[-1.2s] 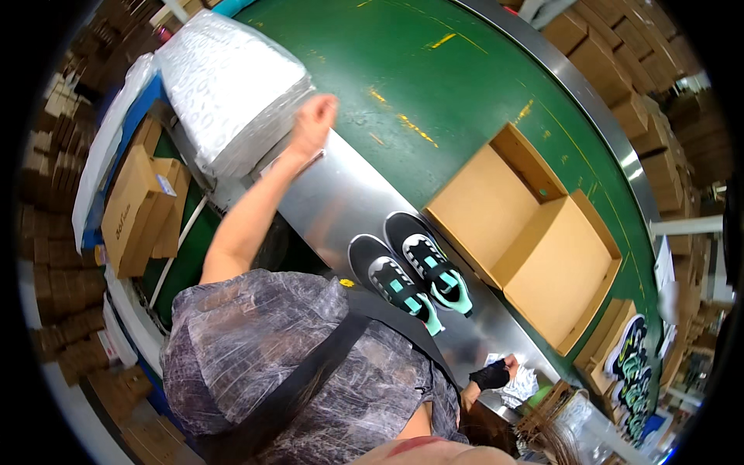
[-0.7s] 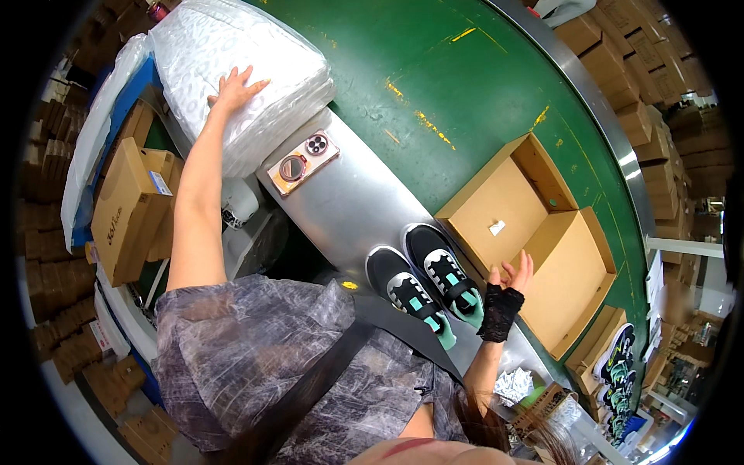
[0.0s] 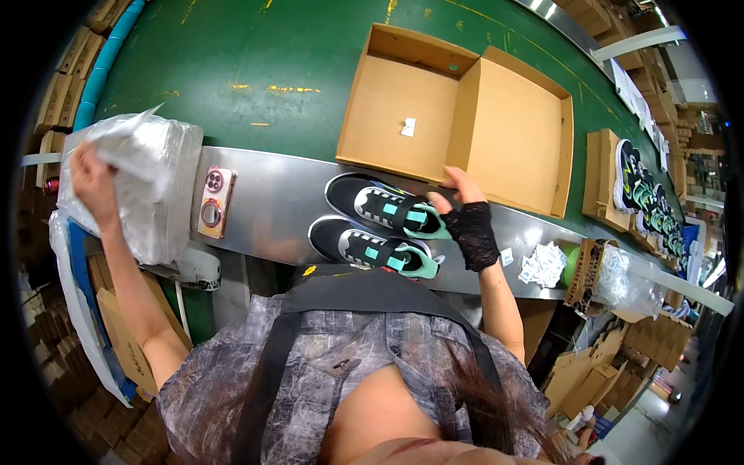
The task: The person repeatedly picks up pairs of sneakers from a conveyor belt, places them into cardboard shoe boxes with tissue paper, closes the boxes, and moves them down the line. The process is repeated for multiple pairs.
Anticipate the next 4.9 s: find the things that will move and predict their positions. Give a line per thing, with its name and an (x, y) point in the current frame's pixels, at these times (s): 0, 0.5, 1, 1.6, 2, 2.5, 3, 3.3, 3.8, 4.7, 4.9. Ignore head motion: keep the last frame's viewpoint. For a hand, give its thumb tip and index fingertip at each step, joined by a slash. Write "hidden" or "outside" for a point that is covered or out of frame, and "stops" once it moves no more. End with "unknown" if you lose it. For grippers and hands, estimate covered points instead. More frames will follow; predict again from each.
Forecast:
cardboard shoe box: (459, 120) (459, 120) (459, 120) (459, 120) (459, 120) (459, 120) (459, 120) (459, 120) (459, 120) (415, 95) (428, 126)
black and mint sneaker: (372, 248) (372, 248) (372, 248) (364, 244) (453, 105) hidden hidden hidden hidden hidden hidden
black and mint sneaker: (387, 206) (387, 206) (387, 206) (387, 206) (387, 206) (387, 206) (402, 209) (403, 184) (401, 97) hidden hidden
white patterned tissue paper sheet: (128, 145) (340, 73) (450, 121) (453, 96) (418, 94) (449, 111) (443, 109) (443, 109) (443, 109) hidden hidden
left hand: (96, 141)/(98, 137) (498, 136)/(506, 90) (294, 69)/(257, 50) (339, 36)/(330, 44) (295, 92)/(298, 92) (380, 117)/(370, 92) (393, 182)/(399, 149) (377, 204)/(382, 157) (405, 86)/(396, 100) (342, 80)/(359, 89) (334, 119)/(356, 117)
right hand: (431, 202)/(449, 168) (545, 153)/(552, 151) (599, 237)/(605, 248) (401, 267)/(404, 265) (431, 143)/(432, 143) (447, 167)/(462, 149) (450, 220)/(442, 218) (462, 198)/(435, 201) (446, 200)/(442, 197) (448, 171)/(442, 138) (482, 203)/(501, 169)

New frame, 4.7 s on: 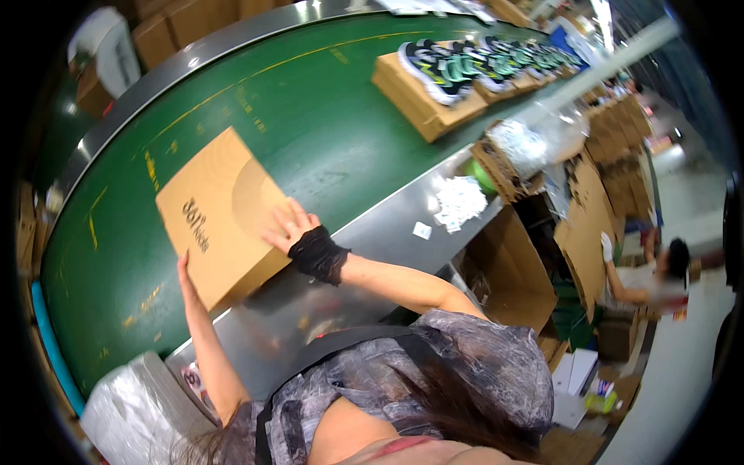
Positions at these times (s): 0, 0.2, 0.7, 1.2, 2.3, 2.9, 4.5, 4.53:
cardboard shoe box: (227, 219) (251, 237) (258, 407) outside hidden hidden outside outside
pair of black and mint sneakers: (438, 70) (438, 70) hidden hidden (458, 81) (437, 102) (371, 291) (371, 291)
cardboard shoe box: (421, 101) (421, 101) (421, 101) (421, 101) (421, 101) (421, 101) (323, 166) (325, 167)
left hand: (184, 256)/(202, 246) (201, 288)/(215, 268) (294, 458)/(283, 440) outside (302, 380)/(279, 389) (300, 349)/(282, 346) (320, 254)/(298, 253) (309, 260)/(288, 257)
right hand: (294, 240)/(265, 228) (330, 239)/(307, 210) (335, 232)/(328, 219) (340, 222)/(338, 213) (461, 121)/(468, 107) (458, 110)/(458, 103) (447, 219)/(448, 212) (446, 223)/(447, 218)

